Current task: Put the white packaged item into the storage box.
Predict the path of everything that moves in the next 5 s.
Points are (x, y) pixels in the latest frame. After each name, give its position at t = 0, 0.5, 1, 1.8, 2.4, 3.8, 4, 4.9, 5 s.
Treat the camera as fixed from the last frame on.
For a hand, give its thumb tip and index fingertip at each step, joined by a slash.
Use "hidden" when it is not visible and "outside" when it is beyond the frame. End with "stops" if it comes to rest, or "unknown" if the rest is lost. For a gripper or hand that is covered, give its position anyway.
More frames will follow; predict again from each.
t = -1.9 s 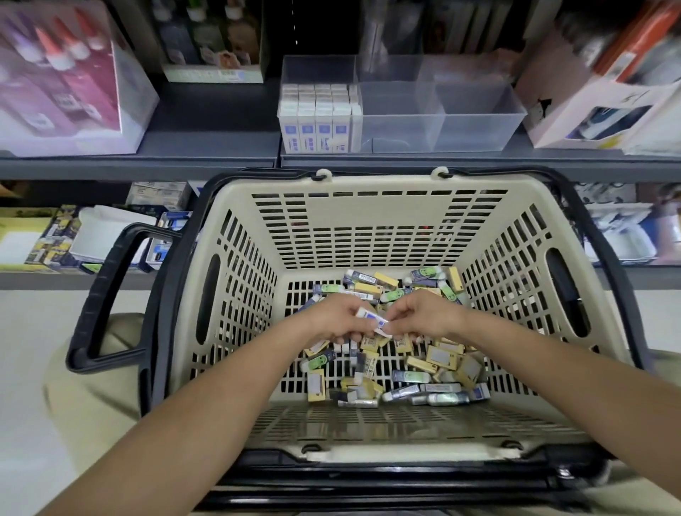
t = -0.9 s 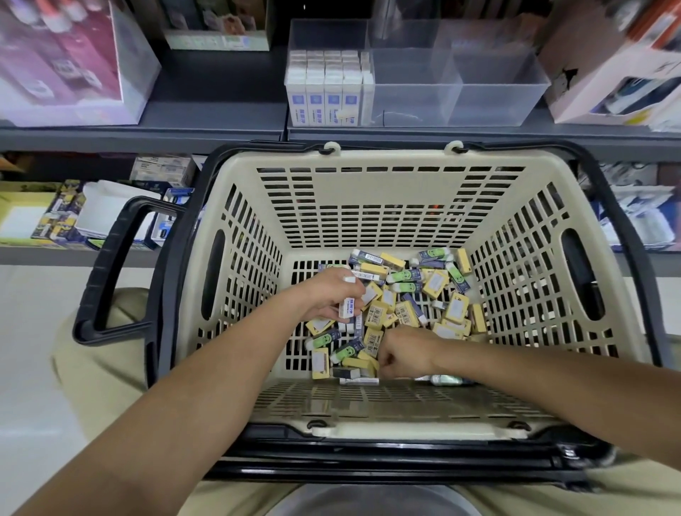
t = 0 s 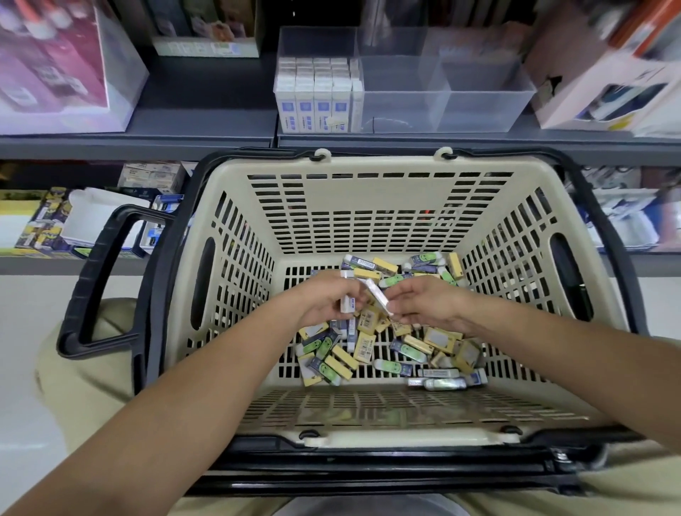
bunch of white packaged erasers: (348, 301) (373, 308) (367, 302) (362, 304) (360, 303) (367, 306) (364, 305) (357, 292) (359, 296)
white eraser with blue label: (375, 295) (384, 307) (373, 303) hidden hidden hidden hidden hidden hidden
white eraser with blue label: (475, 378) (475, 378) (475, 378) (475, 378) (475, 378) (475, 378) (475, 378) (380, 306) (384, 305)
left hand: (364, 297)/(369, 292) (392, 293)/(387, 294) (376, 291)/(386, 289) (387, 305)/(383, 300) (381, 302)/(378, 295) (381, 314)/(380, 292) (378, 310)/(376, 292) (378, 297)/(377, 282) (383, 297)/(381, 289)
right hand: (389, 312)/(379, 304) (429, 372)/(416, 360) (416, 382)/(406, 378) (462, 352)/(475, 342) (401, 368)/(395, 359) (461, 370)/(452, 357) (458, 374)/(461, 364) (385, 296)/(388, 283) (384, 293)/(387, 280)

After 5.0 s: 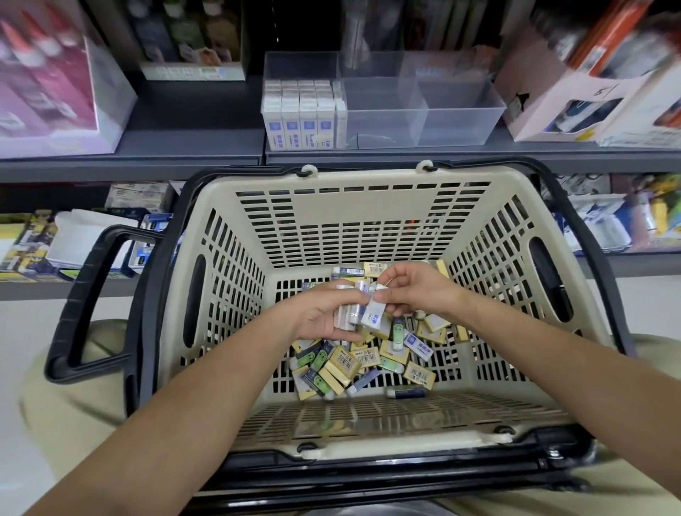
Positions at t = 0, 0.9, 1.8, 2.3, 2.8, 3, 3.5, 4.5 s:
bunch of white packaged erasers: (350, 305) (350, 287) (279, 128) (251, 106) (241, 103) (246, 104) (234, 101) (235, 103)
white eraser with blue label: (373, 310) (357, 288) (288, 121) (258, 93) (247, 90) (254, 92) (262, 85) (278, 64)
white eraser with blue label: (418, 346) hidden (343, 201) (291, 63) (271, 72) hidden hidden hidden
left hand: (374, 306)/(372, 298) (364, 287)/(356, 275) (296, 125)/(277, 105) (262, 101)/(249, 87) (252, 93)/(240, 85) (259, 93)/(248, 85) (246, 94)/(240, 86) (244, 95)/(234, 86)
right hand: (374, 302)/(377, 289) (417, 339)/(410, 332) (348, 194)/(343, 179) (311, 58)/(308, 43) (275, 73)/(268, 76) (271, 61)/(265, 70) (267, 63)/(258, 61) (280, 54)/(278, 52)

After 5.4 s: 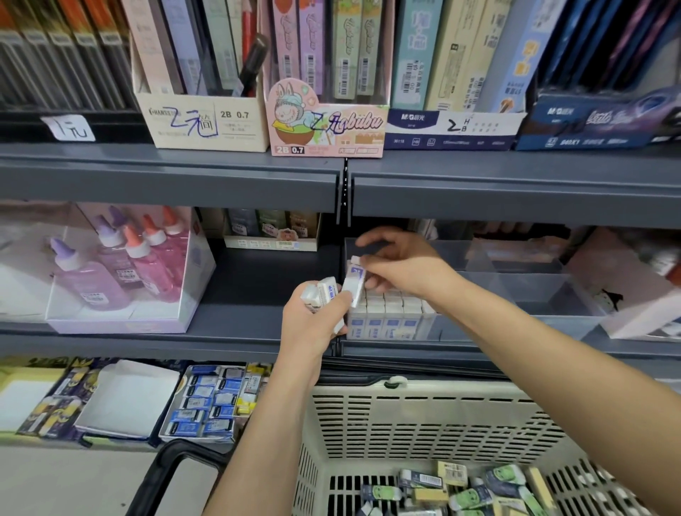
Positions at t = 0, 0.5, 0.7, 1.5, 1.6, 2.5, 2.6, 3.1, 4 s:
bunch of white packaged erasers: (322, 297) (313, 296) (315, 300) (307, 297) (306, 299) (298, 294) (298, 293) (305, 292) (311, 287)
white eraser with blue label: (353, 282) (361, 265) (366, 240) hidden hidden hidden hidden hidden hidden
white eraser with blue label: hidden hidden hidden (324, 287) (326, 281) (354, 257) (354, 257) hidden hidden
white eraser with blue label: hidden hidden hidden hidden hidden (320, 293) (322, 292) (340, 283) (354, 252)
left hand: (346, 294)/(337, 287) (335, 283)/(326, 287) (332, 282)/(324, 291) (318, 283)/(315, 277) (320, 282)/(314, 275) (318, 290)/(316, 283) (319, 289)/(317, 282) (341, 289)/(336, 281) (314, 291)/(312, 277)
right hand: (355, 259)/(352, 252) (367, 249)/(369, 241) (371, 231)/(370, 232) (326, 282)/(338, 285) (326, 295)/(338, 293) (361, 246)/(355, 249) (359, 239)/(352, 239) (343, 275)/(345, 266) (358, 241)/(349, 243)

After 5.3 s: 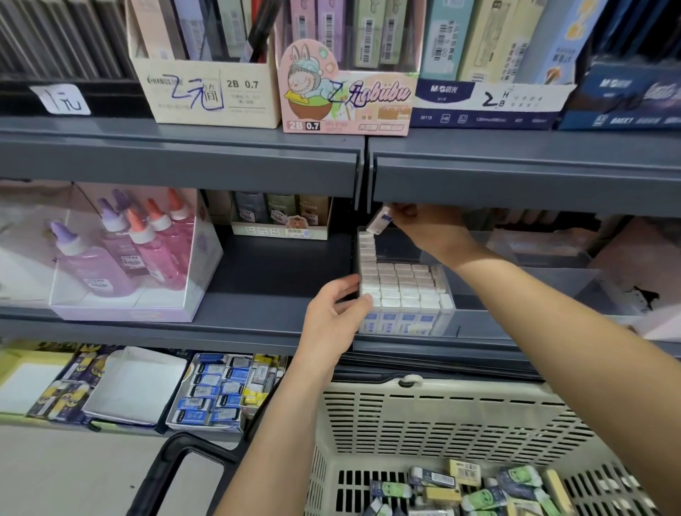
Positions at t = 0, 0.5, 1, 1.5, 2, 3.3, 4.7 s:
bunch of white packaged erasers: (380, 220) (371, 226) (390, 224) (403, 255) (391, 232) (366, 237) (367, 234)
left hand: (368, 295)/(362, 271) (368, 295)/(361, 273) (368, 296)/(360, 272) (368, 295)/(361, 273) (368, 295)/(362, 273) (371, 252)/(364, 231) (404, 410)/(411, 401)
right hand: (388, 203)/(404, 224) (377, 212)/(371, 214) (399, 208)/(396, 209) (388, 245)/(410, 244) (390, 225)/(403, 226) (370, 224)/(366, 226) (492, 444)/(483, 440)

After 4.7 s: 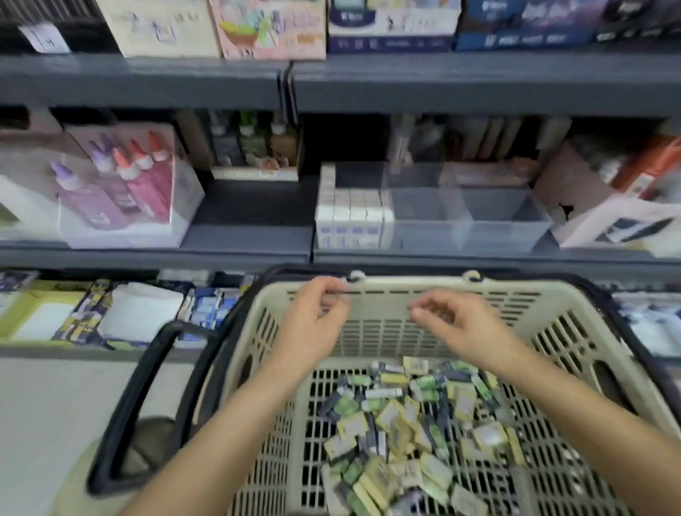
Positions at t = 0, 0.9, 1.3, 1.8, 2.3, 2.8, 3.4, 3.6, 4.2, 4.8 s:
white eraser with blue label: (383, 394) (378, 396) (345, 376) (352, 389) (353, 379) (360, 373) (340, 285) (326, 233) (307, 197) (320, 202)
white eraser with blue label: hidden hidden hidden (393, 381) (384, 384) (380, 362) (377, 291) (372, 244) (344, 182) (342, 186)
left hand: (345, 293)/(350, 286) (374, 403)/(374, 387) (347, 389)/(345, 384) (359, 391)/(356, 382) (353, 373)/(361, 372) (383, 361)/(385, 362) (348, 279)/(356, 278) (325, 233)/(336, 228) (308, 201)/(304, 187) (320, 203)/(316, 193)
right hand: (410, 312)/(403, 311) (394, 390)/(384, 387) (382, 387)/(381, 367) (419, 399)/(423, 404) (396, 383)/(390, 375) (390, 354)/(382, 344) (393, 279)/(385, 278) (388, 234)/(382, 235) (346, 176)/(340, 179) (322, 192)/(318, 190)

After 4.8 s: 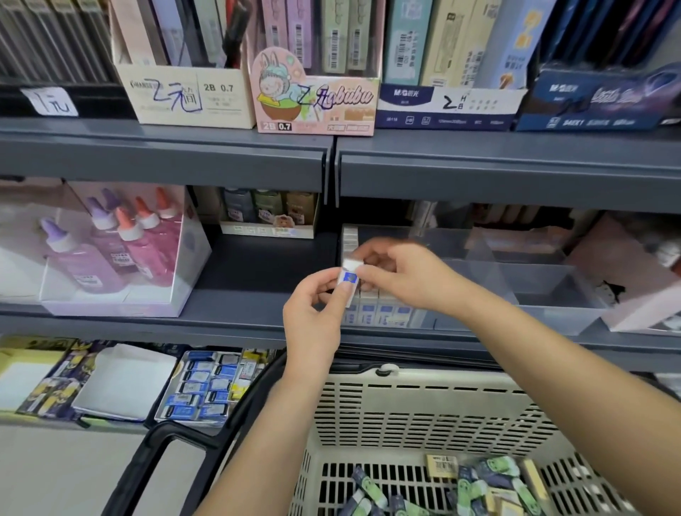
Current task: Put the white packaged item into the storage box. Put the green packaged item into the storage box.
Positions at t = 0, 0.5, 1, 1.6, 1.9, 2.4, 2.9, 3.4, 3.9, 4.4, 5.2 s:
white eraser with blue label: (349, 281) (369, 241) (367, 251) stops
green and navy packaged eraser: (369, 487) (369, 487) (369, 487) (369, 487) (369, 487) (394, 498) (395, 495) (387, 496) (376, 503) (370, 491) (375, 502)
green and navy packaged eraser: hidden hidden hidden hidden outside (434, 511) (419, 512) (400, 515) outside (383, 508) (388, 514)
green and navy packaged eraser: hidden hidden hidden hidden hidden hidden hidden (439, 485) (435, 491) (390, 506) (395, 515)
green and navy packaged eraser: hidden hidden hidden hidden hidden hidden hidden hidden hidden (464, 506) outside
left hand: (347, 281)/(343, 267) (357, 292)/(343, 270) (356, 294)/(340, 273) (425, 479)/(422, 473) outside (399, 487)/(399, 487) (428, 494)/(417, 496) (418, 514)/(405, 500) (408, 510)/(407, 508) (401, 496)/(394, 481) (412, 512)/(403, 496)
right hand: (352, 270)/(347, 267) (377, 231)/(369, 232) (375, 251)/(366, 237) outside outside outside/(440, 505) outside/(425, 514) (472, 508)/(451, 472) (445, 501)/(450, 502) (473, 507)/(463, 481) outside/(464, 511)

